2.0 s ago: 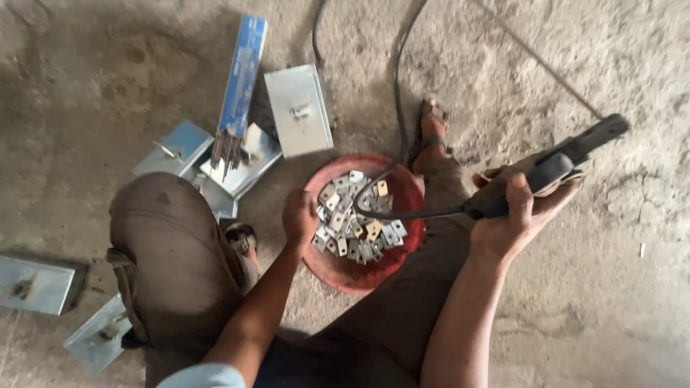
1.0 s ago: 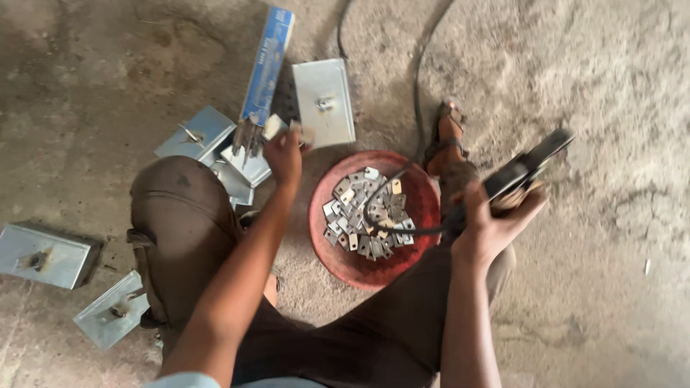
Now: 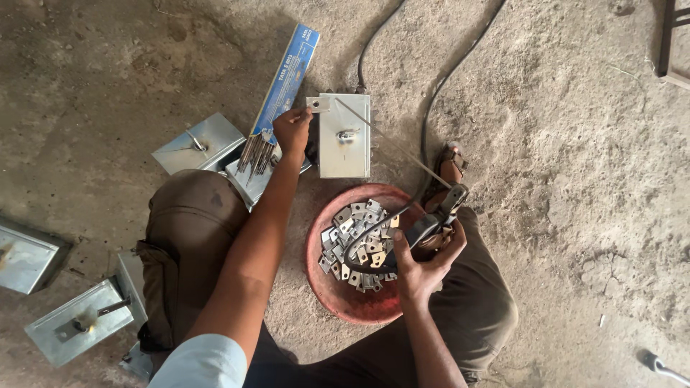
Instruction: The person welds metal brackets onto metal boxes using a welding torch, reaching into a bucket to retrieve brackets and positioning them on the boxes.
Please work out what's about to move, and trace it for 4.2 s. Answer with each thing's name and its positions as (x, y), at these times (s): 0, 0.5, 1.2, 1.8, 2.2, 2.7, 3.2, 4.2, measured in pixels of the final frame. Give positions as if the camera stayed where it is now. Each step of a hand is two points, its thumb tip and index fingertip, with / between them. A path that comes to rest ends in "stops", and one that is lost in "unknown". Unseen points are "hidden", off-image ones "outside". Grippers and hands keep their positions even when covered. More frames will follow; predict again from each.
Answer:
black welding electrode holder with rod: (430, 223) (441, 227) (437, 229) (443, 230) (506, 237) (527, 248) (516, 243) (455, 218)
small metal bracket with hole: (317, 105) (325, 115) (318, 110) (320, 111) (302, 206) (297, 220) (293, 233) (293, 233)
left hand: (310, 109)/(308, 111) (317, 122)/(312, 118) (313, 114)/(307, 117) (313, 114)/(311, 117) (290, 211)/(287, 214) (310, 217)/(308, 213) (330, 225)/(328, 219) (323, 112)/(312, 107)
right hand: (397, 234)/(453, 219) (411, 233)/(465, 221) (406, 238)/(458, 223) (414, 238)/(469, 219) (493, 236)/(519, 233) (520, 250)/(539, 247) (506, 242)/(527, 238) (427, 224)/(476, 210)

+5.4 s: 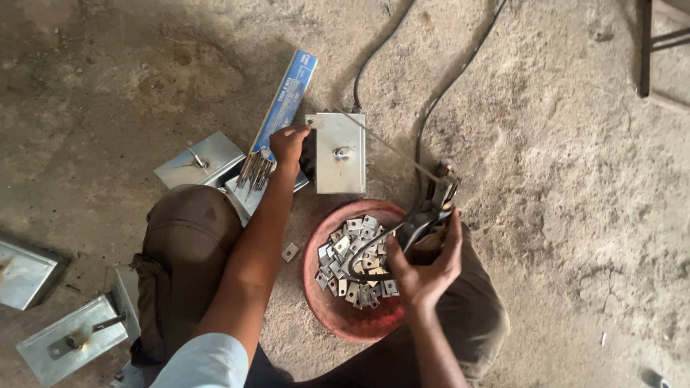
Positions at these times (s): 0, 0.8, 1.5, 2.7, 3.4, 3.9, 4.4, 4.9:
black welding electrode holder with rod: (425, 216) (420, 191) (419, 193) (423, 192) (419, 185) (421, 187) (422, 182) (438, 187)
small metal bracket with hole: (315, 121) hidden hidden hidden (308, 108) stops
left hand: (308, 128)/(306, 125) (304, 125)/(303, 124) (304, 122)/(299, 119) (298, 119)/(296, 116) (299, 115)/(299, 111) (296, 116)/(296, 112) (297, 112)/(295, 107) (302, 110)/(296, 109)
right hand: (392, 234)/(456, 206) (390, 216)/(427, 195) (391, 220)/(444, 176) (394, 221)/(445, 181) (390, 209)/(446, 174) (396, 213)/(448, 174) (393, 212)/(448, 172) (405, 210)/(467, 178)

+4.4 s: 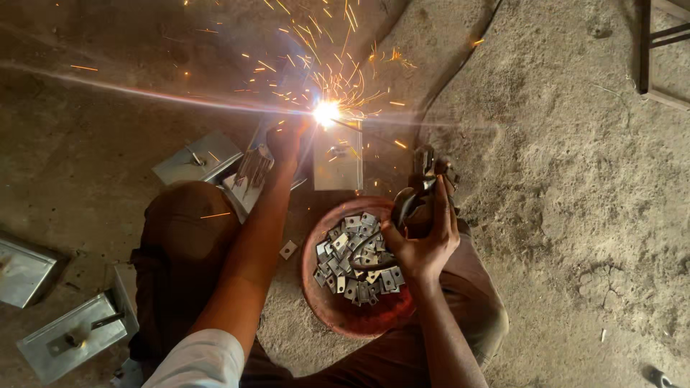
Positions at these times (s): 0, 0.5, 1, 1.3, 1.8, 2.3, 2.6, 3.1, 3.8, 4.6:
black welding electrode holder with rod: (417, 189) (433, 192) (428, 190) (441, 193) (439, 194) (416, 197) (404, 194) stops
galvanized metal box: (337, 151) (337, 151) (337, 151) (337, 151) (324, 151) (298, 143) (300, 139) (299, 139) (299, 136) (294, 135)
left hand: (298, 124)/(296, 120) (302, 123)/(296, 122) (298, 123)/(296, 118) (289, 152)/(276, 160) (306, 147)/(304, 160) (265, 113)/(261, 117) (266, 112)/(262, 118) (265, 112)/(261, 115) (263, 109)/(259, 112) (258, 114)/(254, 111)
right hand: (390, 218)/(443, 178) (402, 217)/(462, 183) (400, 217)/(457, 181) (415, 213)/(475, 182) (410, 213)/(469, 182) (394, 224)/(444, 184) (386, 224)/(429, 182) (382, 225)/(427, 182) (382, 220)/(426, 176) (382, 221)/(421, 177)

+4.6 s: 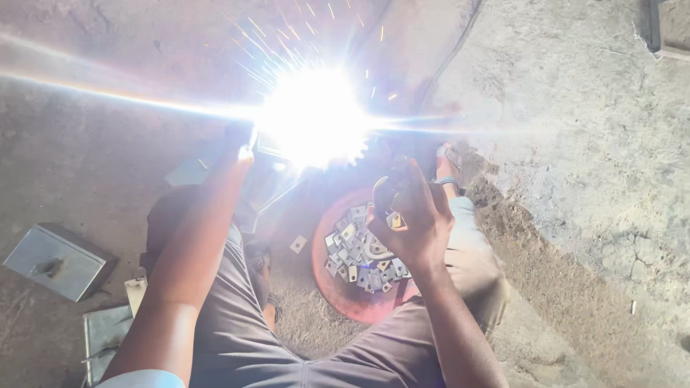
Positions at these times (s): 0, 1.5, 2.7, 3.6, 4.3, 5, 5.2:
black welding electrode holder with rod: (392, 178) (388, 178) (569, 206) (578, 218) (576, 222) (569, 223) (565, 223)
galvanized metal box: (291, 134) (294, 136) (347, 156) (384, 134) stops
small metal bracket with hole: hidden hidden (373, 186) (379, 167) stops
left hand: (266, 121)/(263, 119) (267, 117)/(263, 115) (340, 130)/(337, 125) (358, 273)/(356, 275) (339, 261)/(355, 249) (330, 254)/(338, 253) (332, 266)/(338, 258)
right hand: (377, 208)/(409, 159) (374, 205)/(413, 157) (516, 213)/(599, 205) (551, 221)/(623, 232) (547, 222)/(614, 230) (551, 225)/(611, 230) (544, 223)/(608, 227)

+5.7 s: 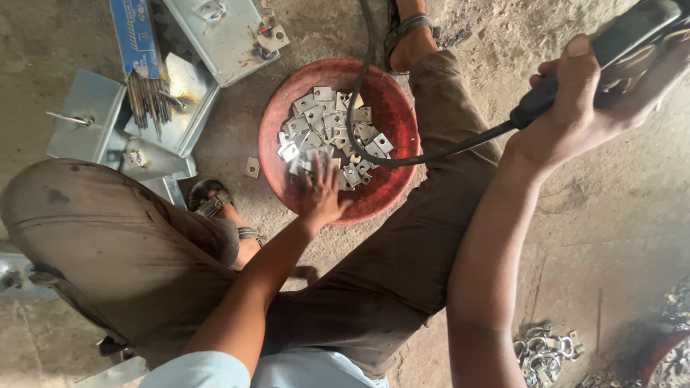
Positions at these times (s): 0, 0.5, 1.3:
black welding electrode holder with rod: (606, 54) (591, 48) (589, 47)
right hand: (577, 59)/(684, 33) (563, 53)/(662, 24) (563, 50)/(658, 16)

